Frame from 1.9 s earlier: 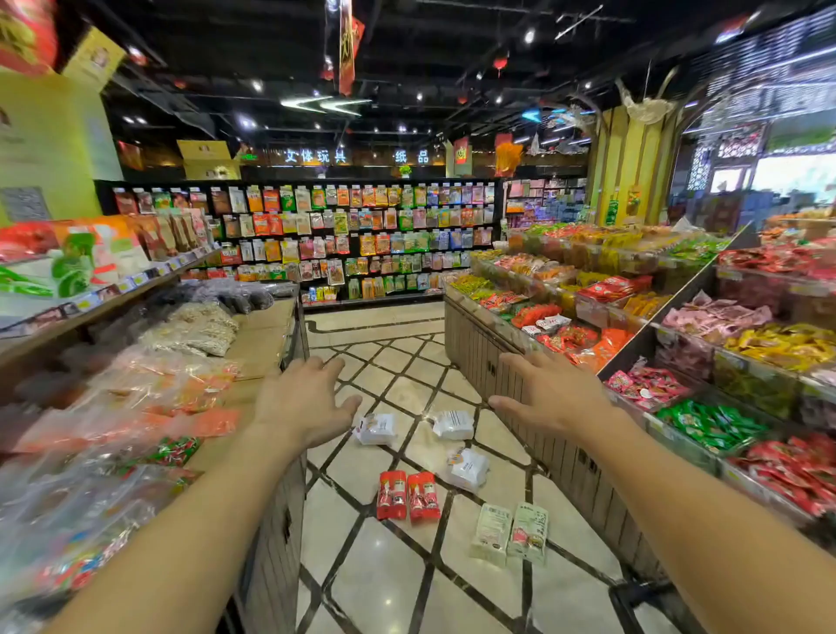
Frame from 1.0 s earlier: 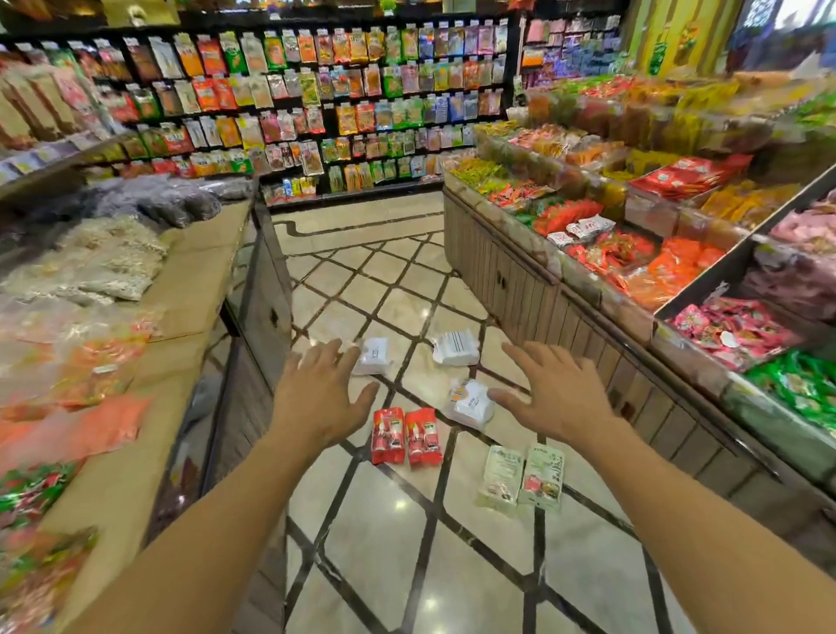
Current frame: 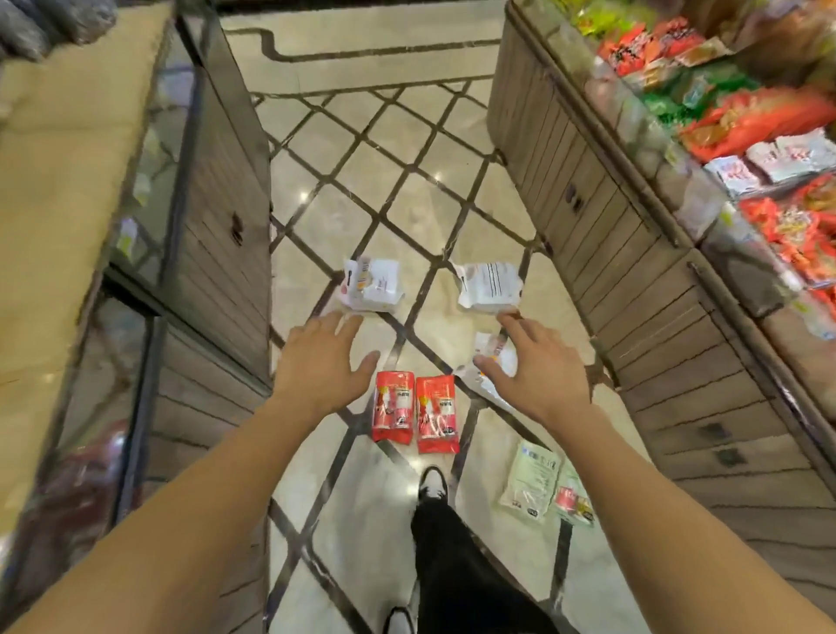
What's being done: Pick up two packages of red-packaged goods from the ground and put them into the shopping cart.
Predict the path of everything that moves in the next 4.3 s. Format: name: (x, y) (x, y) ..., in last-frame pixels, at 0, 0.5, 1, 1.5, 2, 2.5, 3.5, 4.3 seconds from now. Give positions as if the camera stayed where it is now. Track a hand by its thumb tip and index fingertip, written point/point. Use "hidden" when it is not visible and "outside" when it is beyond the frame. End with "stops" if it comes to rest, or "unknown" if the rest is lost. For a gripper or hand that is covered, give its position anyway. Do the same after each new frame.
red pack of paper cups: (393, 407) (393, 407) (393, 407) (393, 401) (393, 351) (499, 151) hidden hidden
red pack of paper cups: (436, 413) (436, 413) (436, 413) (434, 411) (448, 351) (615, 184) hidden hidden
left hand: (376, 353)/(352, 328) (403, 355)/(391, 345) (394, 398)/(377, 394) (397, 397)/(389, 396) (401, 340)/(384, 343) (507, 142)/(493, 144) unknown
right hand: (475, 352)/(499, 315) (440, 360)/(451, 348) (425, 402)/(442, 388) (426, 407)/(441, 407) (442, 343)/(461, 333) (627, 145)/(656, 165) unknown

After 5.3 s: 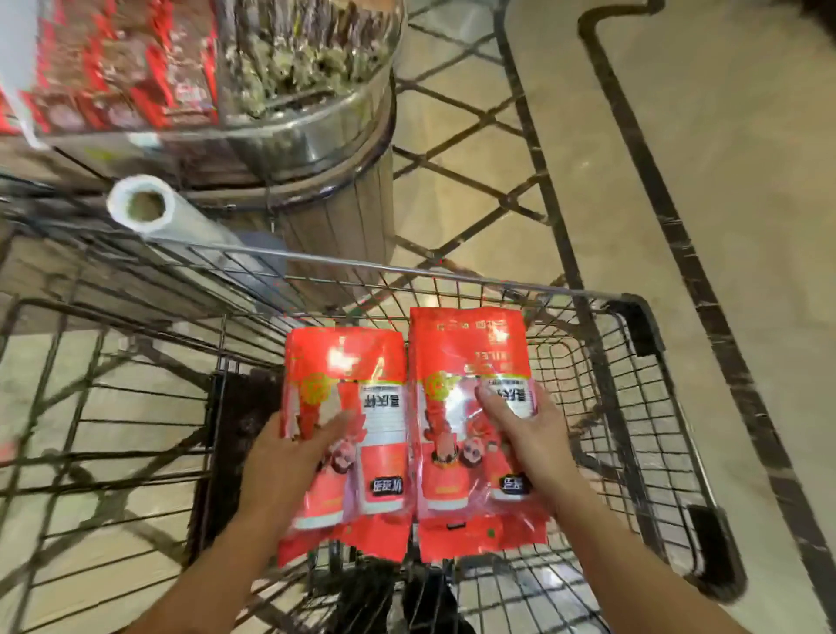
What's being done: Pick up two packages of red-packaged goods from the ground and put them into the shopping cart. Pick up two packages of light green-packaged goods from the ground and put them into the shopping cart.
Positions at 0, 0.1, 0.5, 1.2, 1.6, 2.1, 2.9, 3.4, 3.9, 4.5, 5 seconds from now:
red pack of paper cups: (345, 441) (349, 439) (365, 413) (357, 413) stops
red pack of paper cups: (475, 431) (461, 428) (447, 418) (437, 409) stops
left hand: (356, 415)/(326, 415) (362, 414)/(329, 424) (362, 399)/(329, 398) (357, 353)/(314, 318) outside unknown
right hand: (478, 397)/(493, 395) (462, 400)/(476, 402) (444, 396)/(477, 394) (414, 329)/(460, 304) outside/(85, 90) unknown

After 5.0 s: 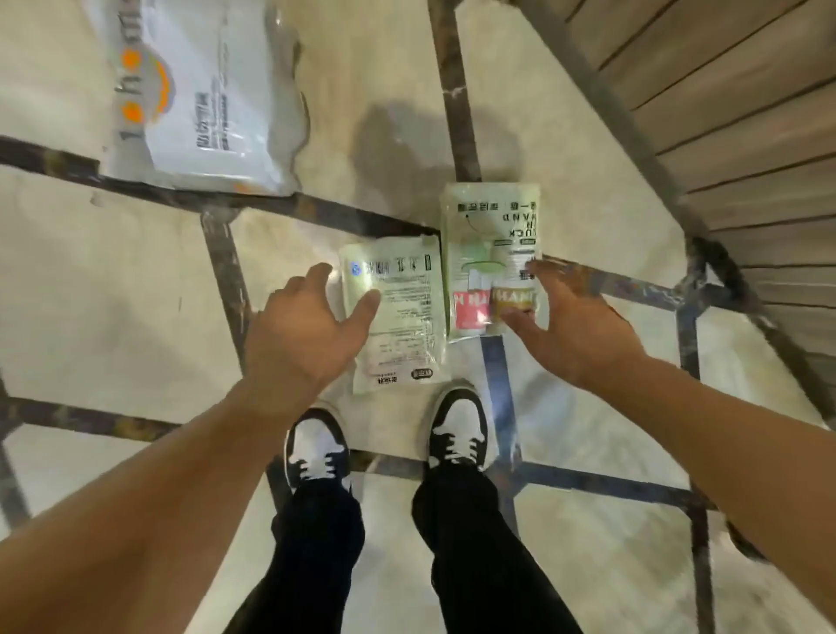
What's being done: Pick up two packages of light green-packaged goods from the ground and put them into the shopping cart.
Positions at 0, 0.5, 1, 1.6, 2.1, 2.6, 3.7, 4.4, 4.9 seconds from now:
light green pack of paper cups: (395, 312) (396, 307) (377, 299) hidden hidden hidden hidden hidden hidden
left hand: (374, 287)/(325, 265) (407, 301)/(358, 297) (394, 276)/(350, 277) unknown
right hand: (502, 302)/(529, 258) (488, 244)/(537, 244) (492, 249)/(526, 246) unknown

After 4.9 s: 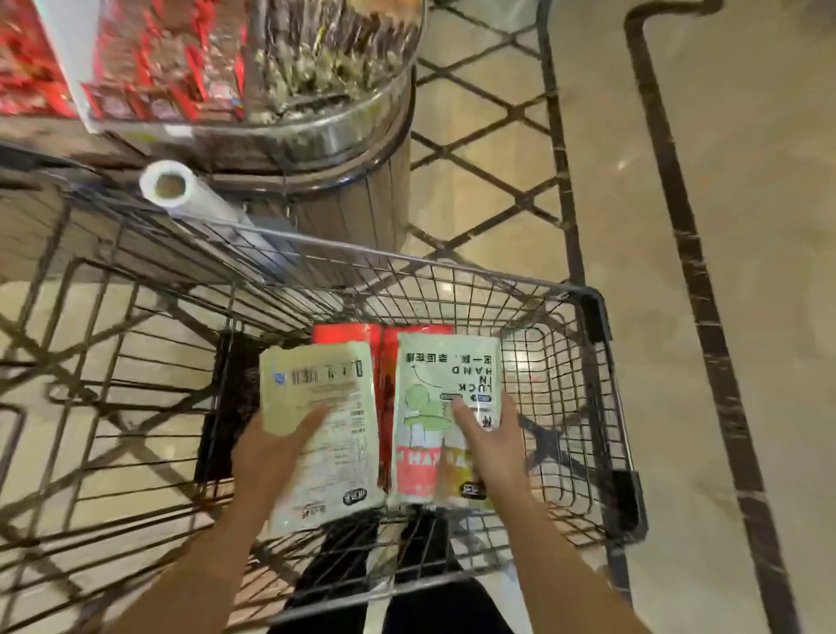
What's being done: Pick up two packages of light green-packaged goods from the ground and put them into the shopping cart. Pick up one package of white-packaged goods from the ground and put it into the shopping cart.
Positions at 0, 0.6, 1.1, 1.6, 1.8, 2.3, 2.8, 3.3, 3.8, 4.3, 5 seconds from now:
light green pack of paper cups: (320, 435) (340, 451) (306, 459) (306, 459) (306, 459) hidden hidden hidden hidden hidden hidden
light green pack of paper cups: (445, 418) (419, 440) (410, 436) (410, 436) hidden hidden hidden hidden hidden hidden hidden
left hand: (324, 408)/(304, 408) (349, 441)/(323, 448) (326, 388)/(295, 375) outside outside unknown
right hand: (453, 398)/(493, 380) (427, 435)/(457, 417) (400, 394)/(458, 367) (150, 208)/(199, 100) outside unknown

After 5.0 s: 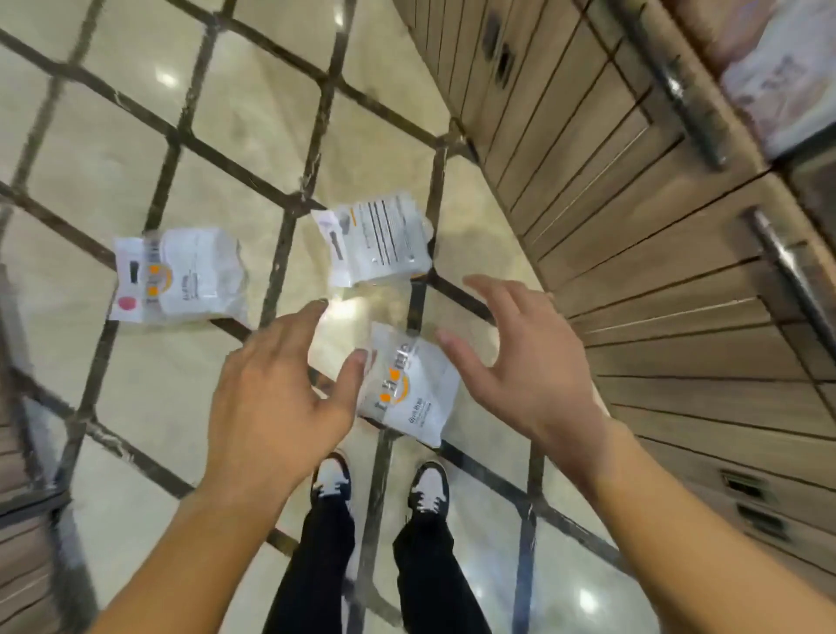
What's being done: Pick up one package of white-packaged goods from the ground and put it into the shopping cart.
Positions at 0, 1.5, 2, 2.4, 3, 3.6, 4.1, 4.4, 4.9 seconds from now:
white tohome pack of plastic bowls: (408, 383) (381, 294) hidden hidden hidden hidden hidden hidden hidden
left hand: (353, 349)/(320, 310) (342, 299)/(321, 289) unknown
right hand: (443, 328)/(468, 282) (415, 277)/(448, 259) unknown

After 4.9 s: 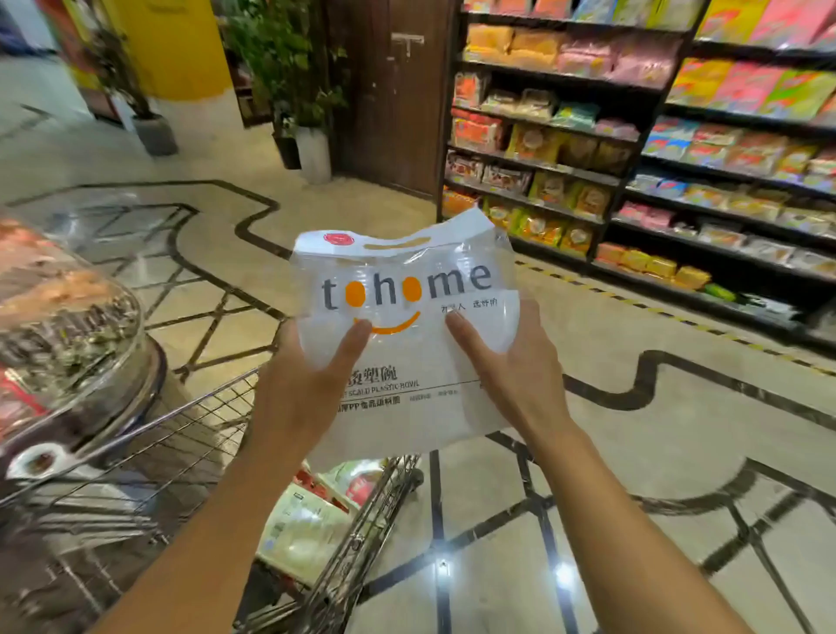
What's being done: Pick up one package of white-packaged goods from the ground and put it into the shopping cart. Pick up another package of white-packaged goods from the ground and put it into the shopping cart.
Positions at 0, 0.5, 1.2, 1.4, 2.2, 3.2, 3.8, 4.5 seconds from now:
white tohome pack of plastic bowls: (402, 337) (294, 299) (272, 433) (274, 448) (261, 415) hidden hidden hidden
left hand: (363, 317)/(322, 315) (258, 301)/(238, 315) (255, 451)/(238, 478) (258, 470)/(243, 487) (93, 453)/(8, 513) unknown
right hand: (452, 313)/(497, 287) (324, 276)/(352, 263) (279, 412)/(305, 396) (280, 424)/(303, 404) (149, 381)/(147, 364) unknown

